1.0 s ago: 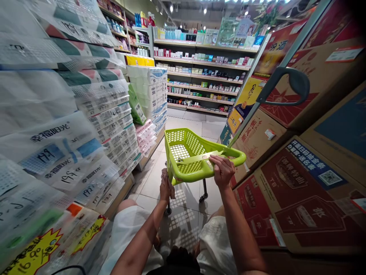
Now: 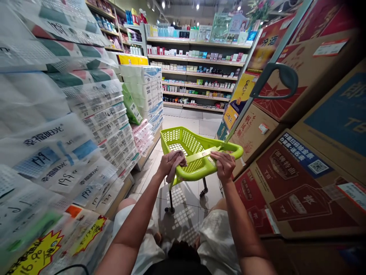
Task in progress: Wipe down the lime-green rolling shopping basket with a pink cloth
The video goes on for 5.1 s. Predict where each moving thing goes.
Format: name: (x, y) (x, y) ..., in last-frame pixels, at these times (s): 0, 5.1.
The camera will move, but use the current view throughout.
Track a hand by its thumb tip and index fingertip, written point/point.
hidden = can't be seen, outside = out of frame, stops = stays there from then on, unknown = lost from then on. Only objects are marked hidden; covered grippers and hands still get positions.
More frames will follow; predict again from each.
pink cloth: (175, 163) (186, 170)
left hand: (179, 153)/(181, 153) (195, 180)/(191, 173)
right hand: (219, 160)/(210, 156) (221, 179)/(218, 186)

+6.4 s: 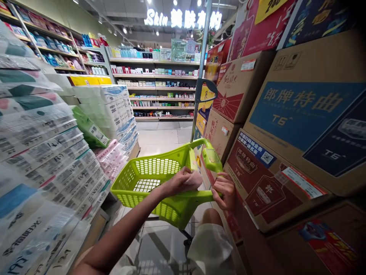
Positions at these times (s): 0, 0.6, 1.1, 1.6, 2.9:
pink cloth: (193, 180) (190, 158) (185, 151) (192, 149) (174, 159)
left hand: (194, 187)/(196, 185) (193, 161)/(191, 163) (186, 152)/(185, 153) (195, 153)/(195, 156) (175, 152)/(171, 147)
right hand: (213, 189)/(219, 197) (202, 183)/(206, 190) (209, 169)/(208, 170) (212, 167)/(208, 169) (211, 166)/(207, 169)

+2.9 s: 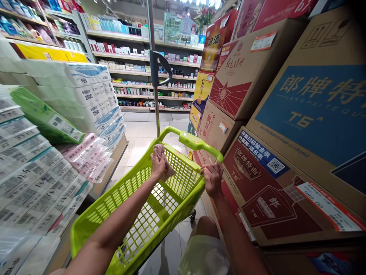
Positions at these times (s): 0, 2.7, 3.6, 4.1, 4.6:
lime-green rolling shopping basket: (149, 202) (139, 195) (142, 200) (141, 196) (139, 203)
pink cloth: (162, 160) hidden (174, 190) (194, 187) (156, 195)
right hand: (206, 172)/(201, 176) (197, 177)/(190, 173) (201, 179)/(193, 176) (212, 177)/(199, 170) (209, 184)/(200, 176)

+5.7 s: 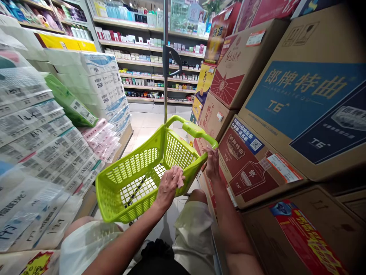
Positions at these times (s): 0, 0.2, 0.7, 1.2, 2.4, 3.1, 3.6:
lime-green rolling shopping basket: (152, 174) (151, 173) (146, 168) (148, 169) (146, 169) (149, 168) (149, 169)
pink cloth: (177, 176) (164, 184) (181, 163) (144, 184) (173, 168) (128, 190) (100, 204)
left hand: (174, 181)/(182, 170) (159, 189)/(167, 177) (183, 165)/(186, 156) (141, 188)/(147, 176) (171, 171)/(176, 162) (128, 194)/(132, 183) (103, 208)/(100, 196)
right hand: (211, 156)/(201, 150) (208, 157)/(198, 152) (194, 153)/(187, 154) (193, 154)/(188, 155) (191, 151)/(186, 152) (189, 153)/(186, 154) (190, 155)/(186, 155)

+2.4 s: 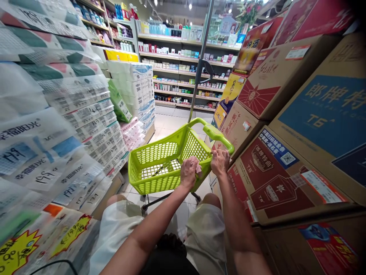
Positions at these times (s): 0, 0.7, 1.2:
pink cloth: (194, 166) (154, 177) (132, 184)
left hand: (192, 169)/(197, 160) (154, 181)/(158, 172) (134, 188)/(133, 177)

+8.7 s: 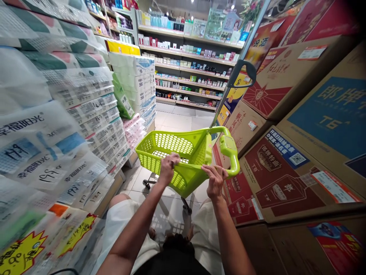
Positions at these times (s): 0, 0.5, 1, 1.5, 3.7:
lime-green rolling shopping basket: (180, 158) (185, 160) (193, 160) (195, 159) (196, 160)
pink cloth: (167, 172) (154, 166) (148, 172) (154, 168) (160, 190)
right hand: (212, 176)/(199, 168) (209, 162)/(204, 165) (179, 173)/(178, 178) (187, 172)/(184, 177) (177, 179)/(176, 184)

